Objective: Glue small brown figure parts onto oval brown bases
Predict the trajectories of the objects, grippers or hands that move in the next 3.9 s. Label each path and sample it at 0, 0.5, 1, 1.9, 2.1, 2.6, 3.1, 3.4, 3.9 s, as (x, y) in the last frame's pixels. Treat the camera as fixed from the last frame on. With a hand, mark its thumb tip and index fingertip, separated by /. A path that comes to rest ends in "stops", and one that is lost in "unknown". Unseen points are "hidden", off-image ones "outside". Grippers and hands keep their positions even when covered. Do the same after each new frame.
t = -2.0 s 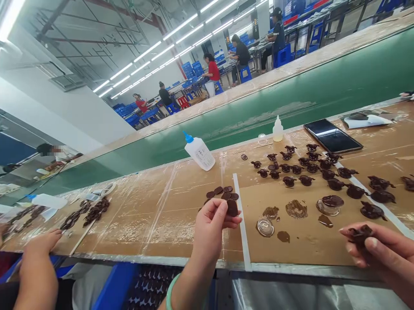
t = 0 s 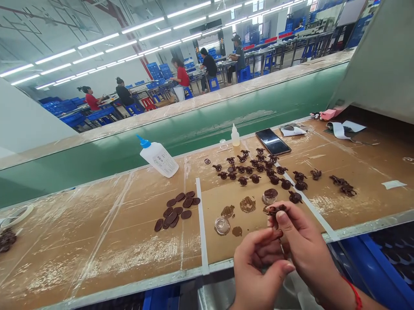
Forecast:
small brown horse figure: (276, 210) (280, 212) (271, 209) (271, 209) (270, 208) (274, 209) (280, 211) (286, 200) (287, 191)
oval brown base: (278, 233) (249, 265) (236, 266) (236, 262) (237, 263) (236, 262) (235, 261) (235, 260) (241, 262)
left hand: (297, 269)/(273, 236) (253, 282)/(247, 254) (246, 285)/(235, 253) (246, 282)/(235, 251) (248, 285)/(234, 251) (247, 284)/(233, 251) (243, 280)/(235, 250) (242, 277)/(235, 249) (244, 281)/(236, 251)
right hand: (277, 210)/(269, 215) (280, 215)/(276, 211) (276, 213)/(269, 206) (275, 213)/(269, 207) (273, 211)/(268, 207) (279, 213)/(279, 211) (282, 216)/(279, 212) (287, 204)/(286, 201) (286, 193)/(287, 191)

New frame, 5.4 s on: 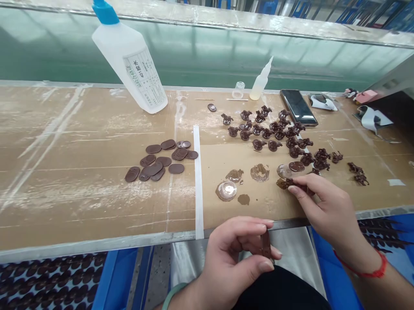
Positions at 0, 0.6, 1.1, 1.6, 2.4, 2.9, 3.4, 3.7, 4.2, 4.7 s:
small brown horse figure: (288, 182) (287, 183) (302, 201) (293, 249) (303, 262) (307, 267) (312, 265) (310, 263) (296, 250) (292, 248)
oval brown base: (266, 245) (266, 245) (265, 241) (280, 257) (298, 270) (298, 270) (297, 264) (298, 264) (290, 249) (287, 248)
left hand: (277, 269)/(266, 231) (280, 270)/(268, 230) (281, 268)/(266, 227) (296, 289)/(276, 242) (318, 305)/(291, 253) (317, 301)/(288, 259) (316, 296)/(289, 256) (315, 293)/(289, 258) (300, 271)/(277, 242) (296, 268)/(276, 242)
right hand: (293, 186)/(290, 185) (293, 187)/(290, 185) (300, 205)/(293, 203) (294, 257)/(284, 247) (306, 271)/(296, 259) (307, 273)/(301, 269) (313, 268)/(312, 268) (312, 269)/(307, 272) (299, 250)/(292, 254) (298, 250)/(286, 250)

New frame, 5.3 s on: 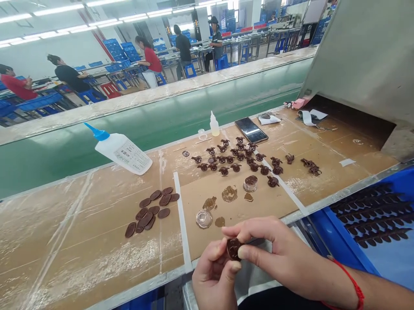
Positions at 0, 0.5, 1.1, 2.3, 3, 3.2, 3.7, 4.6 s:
small brown horse figure: (235, 249) (237, 250) (239, 250) (248, 237) (253, 233) (255, 229) (258, 248) (268, 221)
oval brown base: (234, 249) (235, 251) (237, 250) (245, 240) (250, 238) (252, 234) (254, 252) (265, 225)
left hand: (237, 261)/(222, 249) (242, 265)/(230, 253) (244, 265)/(231, 253) (249, 256)/(236, 233) (241, 244)/(236, 230) (254, 258)/(258, 257) (265, 271)/(266, 286) (242, 251)/(254, 259)
right hand: (241, 251)/(239, 258) (241, 251)/(239, 258) (242, 251)/(241, 258) (251, 237)/(249, 244) (253, 233)/(254, 243) (256, 230)/(254, 239) (262, 250)/(257, 248) (270, 221)/(265, 224)

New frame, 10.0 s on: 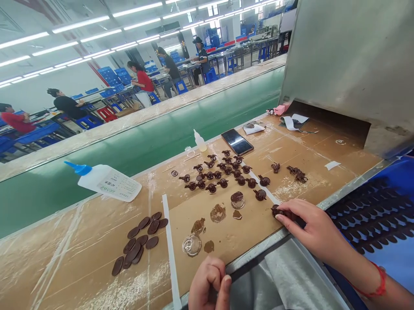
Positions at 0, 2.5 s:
left hand: (224, 276)/(217, 303) (133, 281)/(136, 273)

